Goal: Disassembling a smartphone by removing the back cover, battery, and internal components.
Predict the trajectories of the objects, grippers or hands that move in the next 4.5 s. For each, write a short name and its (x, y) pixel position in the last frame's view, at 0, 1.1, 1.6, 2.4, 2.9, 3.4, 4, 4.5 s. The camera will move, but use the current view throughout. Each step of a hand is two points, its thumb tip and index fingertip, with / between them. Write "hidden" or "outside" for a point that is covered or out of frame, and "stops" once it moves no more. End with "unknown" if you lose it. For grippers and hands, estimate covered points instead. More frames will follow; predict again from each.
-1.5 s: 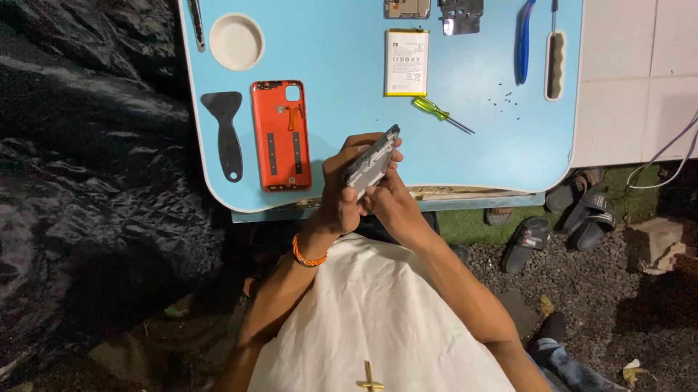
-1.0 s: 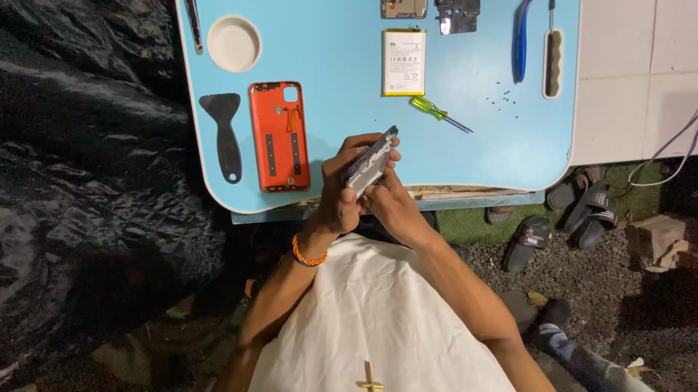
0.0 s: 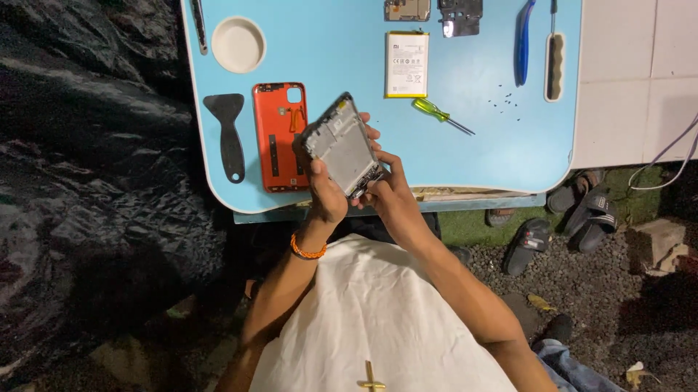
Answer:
grey phone midframe: (342, 147) (336, 139) (337, 136) (338, 140) (338, 141) (337, 136) (342, 136) (350, 132)
small black speaker module: (368, 183) (418, 140) (464, 45) outside (351, 2) hidden hidden hidden
left hand: (311, 162)/(360, 118) (294, 129)/(338, 101) (303, 127)/(343, 98) (302, 128)/(345, 99) (302, 126)/(345, 100) (304, 122)/(347, 97) (310, 126)/(343, 96) (318, 121)/(355, 96)
right hand: (374, 185)/(368, 158) (432, 130)/(442, 121) (481, 53)/(485, 45) (364, 5)/outside (361, 8)/outside (386, 76)/(387, 71) (394, 172)/(396, 160) (345, 193)/(357, 162)

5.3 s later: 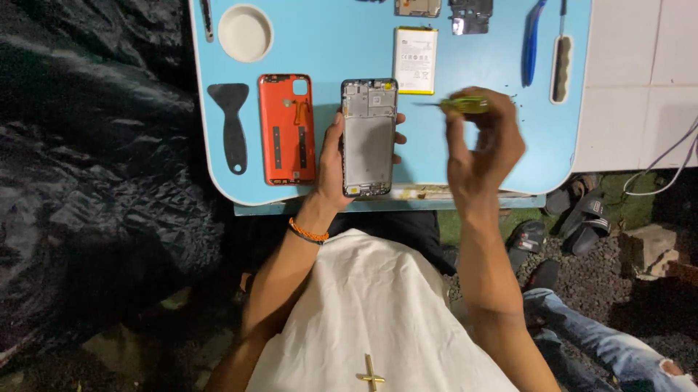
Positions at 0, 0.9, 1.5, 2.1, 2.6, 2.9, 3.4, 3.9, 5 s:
grey phone midframe: (369, 137) (368, 141) (369, 150) (369, 146) (365, 143) (364, 140) (378, 139) (392, 132) (428, 128)
black phone display panel: hidden hidden hidden hidden hidden hidden hidden (356, 141) (357, 63)
green-handled screwdriver: (456, 105) (399, 92) (401, 101) (491, 84) (465, 99) (466, 109) stops
left hand: (336, 113)/(387, 101) (339, 119)/(385, 121) (357, 133)/(391, 128) (337, 128)/(393, 109) (335, 122)/(374, 98) (335, 122)/(377, 100) (363, 131)/(368, 98) (344, 119)/(344, 93) (381, 57)/(345, 18)
right hand: (448, 106)/(461, 91) (396, 98)/(404, 83) (402, 101)/(405, 88) (487, 85)/(500, 65) (462, 102)/(476, 91) (370, 173)/(388, 158) (367, 183)/(382, 148) (411, 168)/(415, 146) (451, 157)/(445, 142)

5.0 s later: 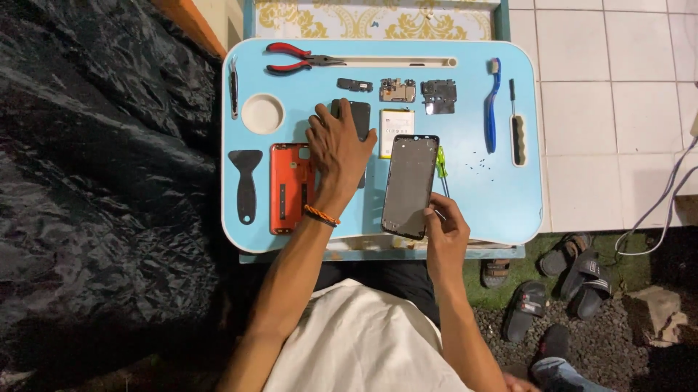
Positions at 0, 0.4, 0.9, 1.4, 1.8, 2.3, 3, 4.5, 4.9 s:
grey phone midframe: (410, 186) (412, 186) (412, 197) (400, 206) stops
left hand: (371, 132)/(342, 104) (373, 129)/(342, 104) (373, 125)/(342, 105) (374, 125)/(341, 104) (374, 130)/(343, 106) (352, 162)/(345, 145) (340, 236)/(349, 232) (365, 257)/(367, 257) (367, 251)/(362, 260)
right hand: (431, 209)/(426, 197) (432, 208)/(427, 196) (437, 219)/(428, 206) (426, 225)/(420, 213) (418, 226)/(420, 209) (415, 222)/(421, 213) stops

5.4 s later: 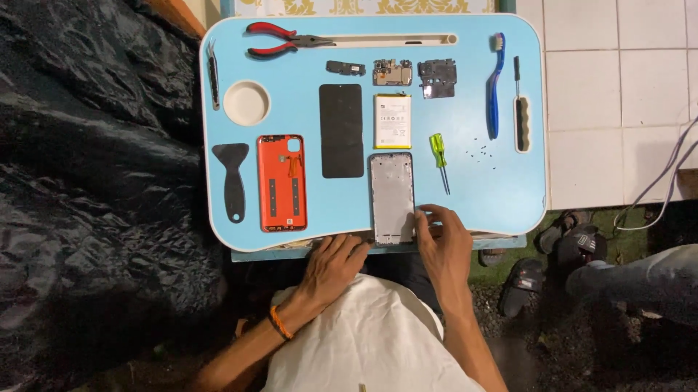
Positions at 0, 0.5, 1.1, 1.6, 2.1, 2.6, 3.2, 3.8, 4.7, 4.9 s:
left hand: (365, 251)/(366, 248) (199, 210)/(184, 190) (213, 204)/(221, 203) (209, 204)/(219, 200) (209, 203)/(218, 198) (208, 203)/(218, 197) (192, 182)/(188, 169) (281, 178)/(295, 170) (354, 177)/(355, 155) (336, 179)/(332, 149)
right hand: (419, 213)/(421, 207) (543, 194)/(550, 185) (551, 200)/(538, 204) (551, 202)/(538, 213) (553, 202)/(536, 205) (553, 203)/(537, 202) (478, 228)/(466, 257) (410, 232)/(404, 259) (438, 161)/(446, 149) (436, 161)/(444, 149)

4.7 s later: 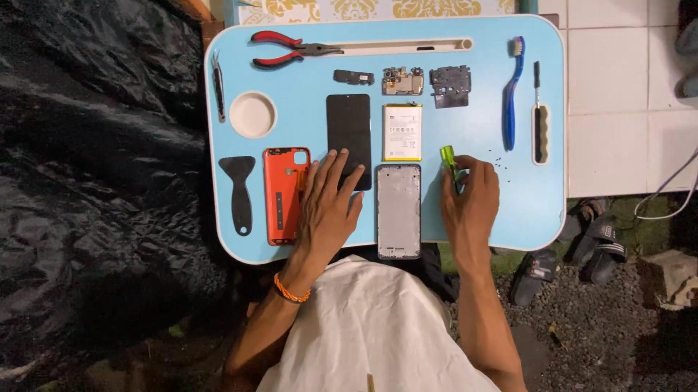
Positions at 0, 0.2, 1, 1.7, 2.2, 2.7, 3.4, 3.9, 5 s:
red phone back cover: (288, 196) (288, 196) (288, 191) (289, 190) (289, 190) (289, 190) (289, 190) (290, 190) (291, 174)
left hand: (361, 190)/(362, 168) (343, 192)/(338, 163) (351, 189)/(343, 151) (357, 189)/(351, 159) (288, 63)/(293, 24) (290, 70)/(289, 37) (361, 184)/(365, 147) (313, 246)/(305, 155) (340, 209)/(323, 156)
right hand: (448, 172)/(457, 159) (446, 171)/(455, 159) (449, 172)/(455, 162) (452, 167)/(456, 158) (458, 170)/(460, 162) (448, 167)/(458, 157) (422, 162)/(404, 150) (434, 173)/(420, 163) (436, 180)/(423, 170)

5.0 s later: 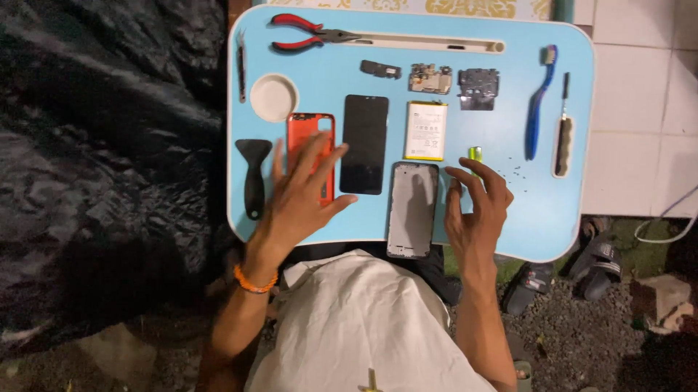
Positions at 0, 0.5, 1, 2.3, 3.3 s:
grey phone midframe: (412, 210) (412, 210) (412, 210) (413, 209) (390, 187)
left hand: (356, 201)/(346, 146) (389, 181)/(393, 117) (391, 209)/(409, 122) (375, 206)/(390, 202) (365, 186)/(400, 169)
right hand: (458, 181)/(446, 170) (373, 169)/(389, 127) (404, 214)/(393, 169) (437, 197)/(443, 201) (419, 175)/(421, 180)

